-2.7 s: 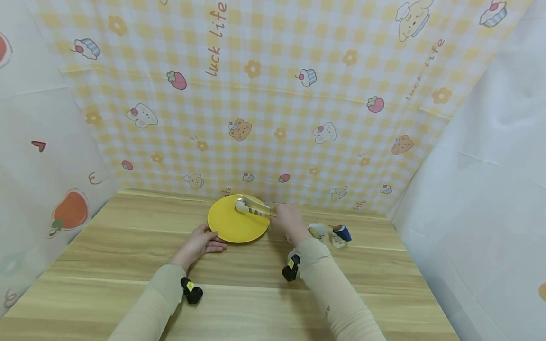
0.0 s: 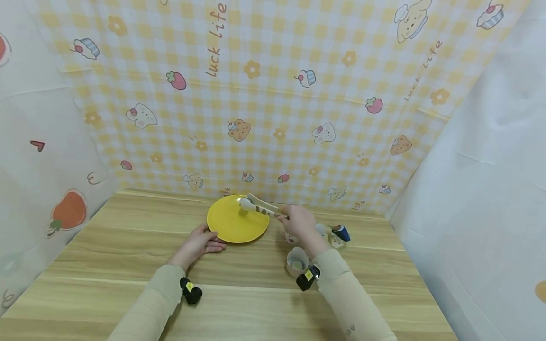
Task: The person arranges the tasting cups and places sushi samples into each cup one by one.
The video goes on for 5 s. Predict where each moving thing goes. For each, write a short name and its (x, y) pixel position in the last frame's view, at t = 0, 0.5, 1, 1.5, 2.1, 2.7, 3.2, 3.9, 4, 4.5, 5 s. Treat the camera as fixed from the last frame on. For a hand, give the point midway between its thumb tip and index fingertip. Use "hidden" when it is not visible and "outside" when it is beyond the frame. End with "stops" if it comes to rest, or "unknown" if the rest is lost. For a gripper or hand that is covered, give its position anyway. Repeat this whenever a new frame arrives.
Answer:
white serving tongs: (264, 207) (267, 210) (270, 212) (277, 215) (288, 220) (303, 226) (316, 232) (338, 246) (339, 248) (349, 255) (350, 259)
sushi piece with yellow topping: (244, 203) (245, 203) (246, 204) (252, 207) (263, 211) (277, 216) (288, 220) (307, 231) (310, 232) (318, 242) (320, 246)
right hand: (275, 219) (280, 224) (283, 222) (290, 228) (303, 234) (322, 241) (336, 248) (356, 261) (359, 263) (369, 273) (372, 277)

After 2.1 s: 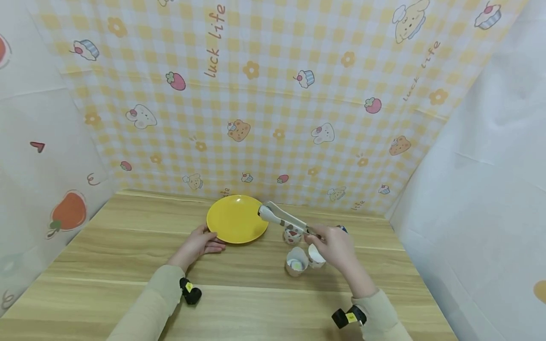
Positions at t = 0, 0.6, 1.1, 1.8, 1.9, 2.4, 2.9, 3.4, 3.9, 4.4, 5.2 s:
white serving tongs: (288, 220) (302, 226) (315, 232) (337, 246) (339, 247) (348, 255) (350, 259) (350, 261) (351, 261) (352, 257) (363, 250)
sushi piece with yellow topping: (263, 211) (276, 216) (287, 220) (307, 231) (309, 232) (318, 242) (319, 246) (319, 249) (313, 257) stops
right hand: (302, 234) (321, 241) (335, 248) (355, 261) (358, 263) (369, 272) (371, 277) (372, 280) (371, 279) (371, 276) (377, 267)

